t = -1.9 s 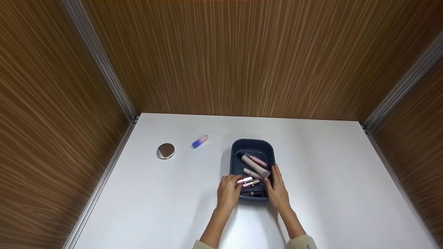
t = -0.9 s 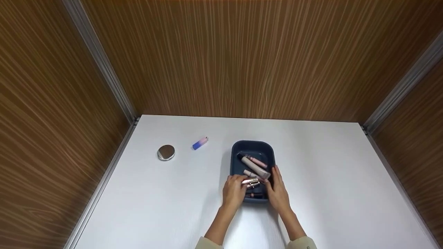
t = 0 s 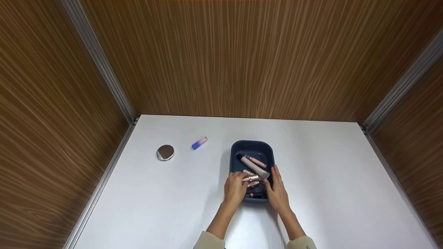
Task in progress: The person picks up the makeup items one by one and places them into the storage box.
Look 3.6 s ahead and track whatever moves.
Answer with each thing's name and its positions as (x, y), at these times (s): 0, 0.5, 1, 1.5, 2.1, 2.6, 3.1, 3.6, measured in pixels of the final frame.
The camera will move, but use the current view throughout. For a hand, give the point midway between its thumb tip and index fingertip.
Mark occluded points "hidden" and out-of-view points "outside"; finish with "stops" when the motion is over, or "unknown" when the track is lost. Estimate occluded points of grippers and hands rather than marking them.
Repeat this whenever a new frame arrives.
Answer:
pink lip gloss with gold cap: (250, 178) (246, 178) (241, 179) (237, 179) stops
left hand: (251, 177) (250, 176) (249, 176) (246, 172) (235, 160) (226, 153) (219, 150) (211, 146)

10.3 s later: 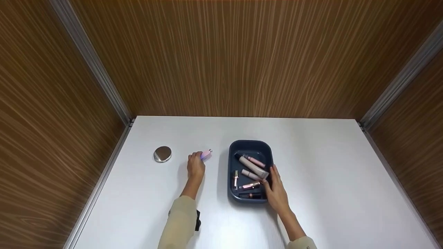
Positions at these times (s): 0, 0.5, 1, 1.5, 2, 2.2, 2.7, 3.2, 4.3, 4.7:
blue and pink gradient tube: (205, 155) (206, 157) (206, 158) (208, 159) (210, 159) (211, 159) (212, 160) (212, 161) (213, 166) (216, 168)
left hand: (205, 155) (206, 156) (207, 158) (209, 159) (210, 159) (211, 160) (212, 160) (213, 162) (214, 166) (218, 168)

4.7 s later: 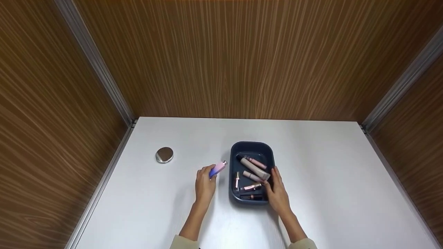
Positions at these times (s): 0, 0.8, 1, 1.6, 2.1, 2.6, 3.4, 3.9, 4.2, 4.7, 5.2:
blue and pink gradient tube: (217, 169) (222, 172) (225, 173) (231, 177) (238, 179) (243, 180) (246, 181) (245, 186) (246, 193) stops
left hand: (219, 169) (225, 171) (227, 172) (233, 176) (239, 178) (244, 179) (247, 180) (247, 178) (247, 178) (245, 178) (240, 176)

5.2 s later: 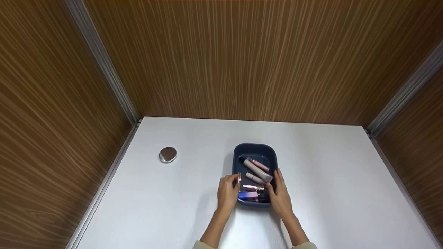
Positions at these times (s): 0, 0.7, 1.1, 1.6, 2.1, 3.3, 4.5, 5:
left hand: (242, 178) (234, 175) (228, 174) (216, 168) (205, 162) (184, 159) (176, 163) (176, 163)

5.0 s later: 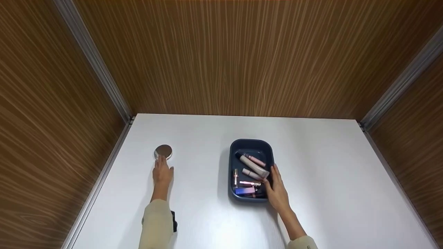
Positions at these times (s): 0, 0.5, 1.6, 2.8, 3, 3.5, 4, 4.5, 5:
round mirrored compact: (163, 152) (167, 160) (169, 161) (174, 166) (176, 166) (178, 167) (184, 166) (191, 166) (196, 165)
left hand: (172, 160) (177, 165) (172, 160) (176, 165) (178, 165) (181, 166) (187, 165) (193, 164) (198, 164)

